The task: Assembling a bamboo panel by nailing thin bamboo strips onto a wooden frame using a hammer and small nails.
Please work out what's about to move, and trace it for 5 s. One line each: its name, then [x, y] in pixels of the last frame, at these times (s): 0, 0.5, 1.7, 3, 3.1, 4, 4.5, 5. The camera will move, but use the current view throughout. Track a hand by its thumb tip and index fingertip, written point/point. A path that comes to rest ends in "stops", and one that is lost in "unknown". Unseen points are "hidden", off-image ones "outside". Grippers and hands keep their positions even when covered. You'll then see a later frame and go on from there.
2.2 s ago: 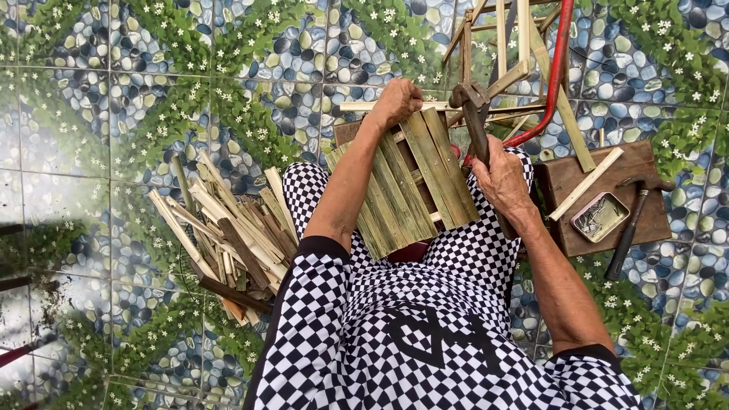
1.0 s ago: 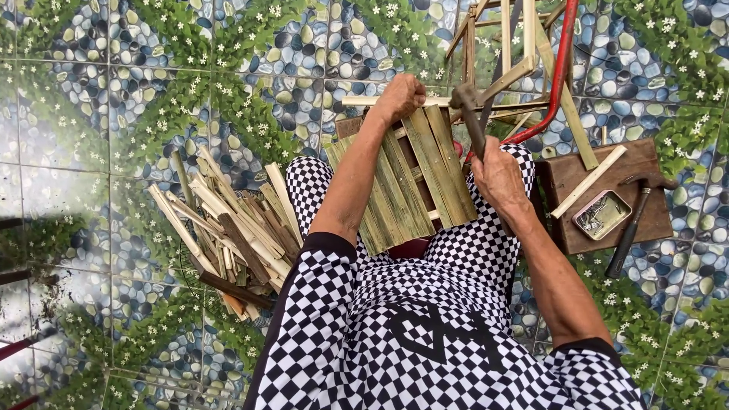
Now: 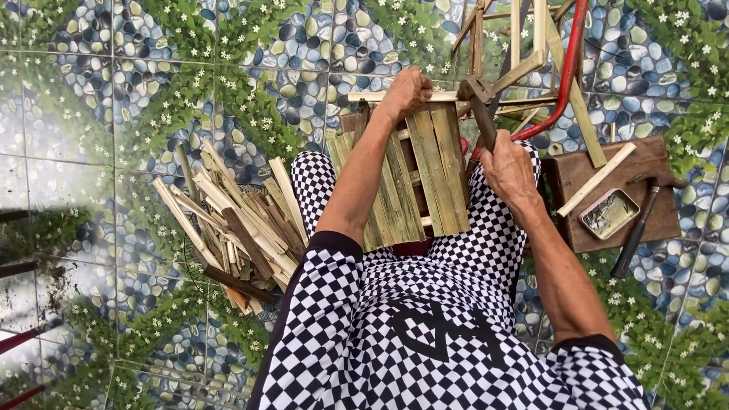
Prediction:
large claw hammer with wooden handle: [487, 130] [484, 128] [537, 186] [533, 199] [532, 203] [583, 278] [599, 253] [564, 214]
green bamboo strip: hidden hidden hidden hidden hidden [372, 191] [415, 188] [438, 199]
pale bamboo strip: [408, 97] [406, 96] [338, 33] [229, 270] [219, 232] hidden hidden hidden
dark brown flat strip: [361, 123] [360, 122] [339, 166] [241, 245] [241, 245] [251, 248] stops
left hand: [427, 94]/[426, 100] [423, 95]/[427, 98] [348, 39]/[337, 48] [234, 248]/[201, 264] [220, 238]/[220, 243] [378, 181]/[385, 173] [417, 191]/[430, 185] [438, 204]/[452, 196]
right hand: [491, 147]/[495, 149] [486, 145]/[493, 147] [520, 197]/[523, 193] [515, 212]/[519, 209] [516, 213]/[519, 212] [560, 315]/[561, 279] [571, 264]/[592, 255] [577, 217]/[591, 207]

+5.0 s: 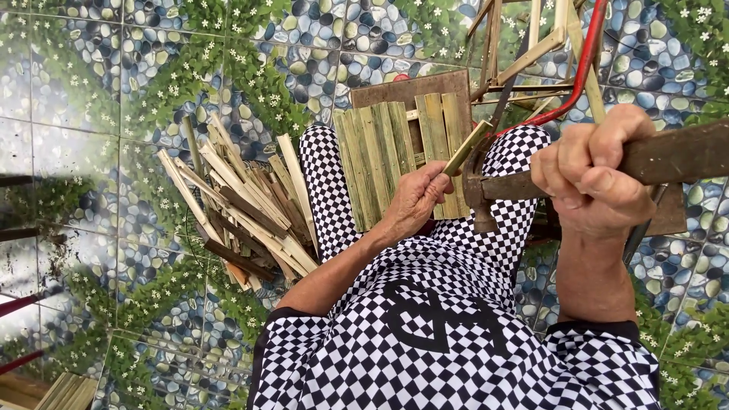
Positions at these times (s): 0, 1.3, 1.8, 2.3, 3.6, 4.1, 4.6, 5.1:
large claw hammer with wooden handle: [575, 173] [610, 162] [624, 198] [634, 205] [651, 204] [644, 229] [670, 209] [665, 208]
green bamboo strip: [444, 173] [494, 141] [508, 146] [513, 149] [511, 151] [531, 154] [520, 151] [537, 145]
left hand: [443, 177]/[458, 171] [483, 172]/[491, 196] [489, 182]/[495, 202] [488, 183]/[492, 210] [481, 174]/[465, 206] [507, 186]/[504, 213] [500, 180]/[496, 210] [518, 176]/[510, 210]
right hand: [588, 175]/[604, 165] [641, 162]/[647, 185] [679, 250]/[686, 265] [698, 268]/[691, 277] [715, 296]/[713, 277] [693, 303]/[675, 281] outside outside/[709, 271]

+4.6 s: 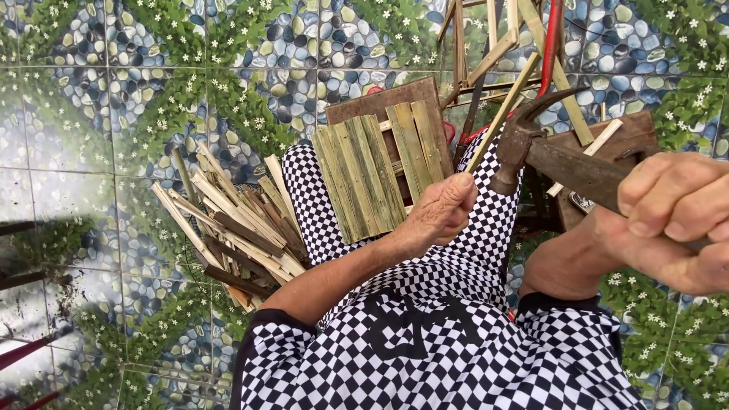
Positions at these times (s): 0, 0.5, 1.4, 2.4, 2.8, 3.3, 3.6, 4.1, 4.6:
large claw hammer with wooden handle: [621, 190] [619, 190] [628, 163] [601, 162] [616, 181] [619, 181] [546, 158] [593, 118] [567, 148]
green bamboo strip: [482, 148] [496, 141] [478, 127] [421, 153] [442, 149] [417, 143] [408, 136] [416, 122] [413, 139]
left hand: [466, 178]/[468, 207] [482, 173]/[481, 206] [450, 153]/[446, 186] [401, 164]/[396, 172] [420, 167]/[415, 187] [419, 151]/[397, 144] [419, 138]/[404, 134] [404, 133]/[409, 137] [416, 146]/[409, 160]
right hand: [727, 245]/[689, 238] [728, 258]/[668, 247] [699, 240]/[720, 227] [635, 215]/[647, 204] outside/[709, 246] [598, 226]/[606, 238] [490, 183]/[487, 177] [595, 144]/[597, 100] [549, 182]/[546, 147]

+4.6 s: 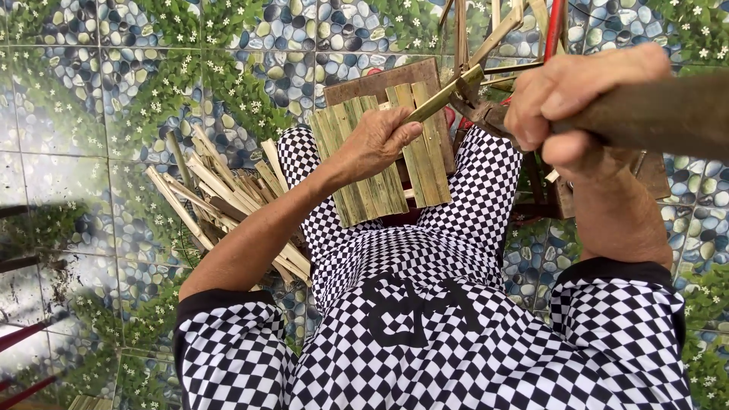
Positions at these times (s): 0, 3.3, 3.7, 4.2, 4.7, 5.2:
large claw hammer with wooden handle: [575, 116] [660, 39] [623, 98] [468, 97] [454, 100] [442, 117]
green bamboo strip: [412, 118] [384, 137] [353, 135] [389, 143] [392, 140] [388, 129]
left hand: [415, 126]/[408, 141] [389, 143]/[389, 154] [356, 139]/[365, 137] [389, 149]/[398, 160] [392, 148]/[395, 160] [389, 136]/[387, 146]
right hand: [555, 153]/[553, 116] outside/[717, 21] [642, 43]/[634, 53] [439, 103]/[449, 117] [422, 96]/[428, 105] [424, 93]/[437, 100]

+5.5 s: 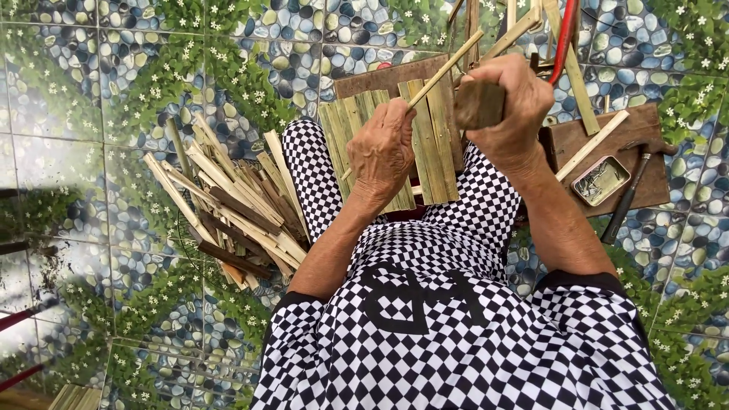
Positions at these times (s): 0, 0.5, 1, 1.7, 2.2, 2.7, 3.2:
large claw hammer with wooden handle: [487, 102] [533, 86] [529, 109] [556, 121] [564, 113] [533, 171] [554, 119]
green bamboo strip: [410, 105] [411, 108] [426, 119] [445, 136] [443, 146] [423, 153] [432, 154]
left hand: [409, 112]/[404, 120] [401, 113]/[397, 105] [441, 107]/[463, 114] [447, 127]/[464, 123] [444, 137]/[462, 147] [422, 145]/[444, 152] [429, 144]/[441, 169]
right hand: [470, 73]/[480, 80] [484, 64]/[490, 67] [487, 85]/[495, 81] [505, 107]/[497, 103] [506, 114]/[498, 105] [476, 134]/[480, 131] [483, 122]/[483, 106]

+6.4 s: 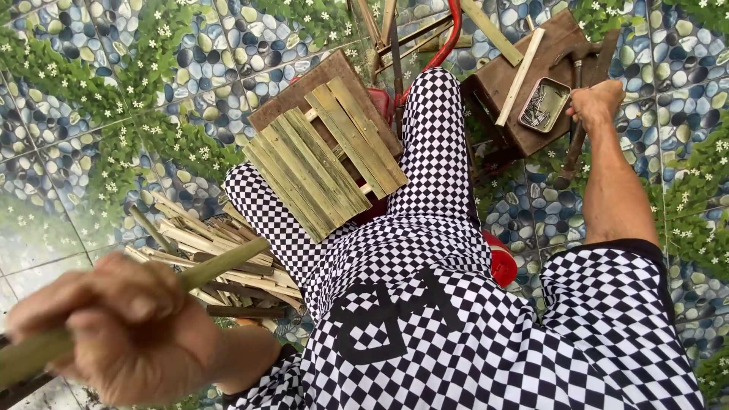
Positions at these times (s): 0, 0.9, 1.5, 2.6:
large claw hammer with wooden handle: [589, 108] [588, 100] [492, 101] [329, 204]
green bamboo strip: [154, 290] [324, 174] [253, 160] [264, 168]
left hand: [83, 319]/[67, 311] [320, 175]/[333, 141] [239, 147]/[245, 131] [239, 148]/[248, 129]
right hand: [576, 99]/[580, 98] [580, 82]/[578, 86] [463, 102]/[464, 106] [321, 234]/[320, 236]

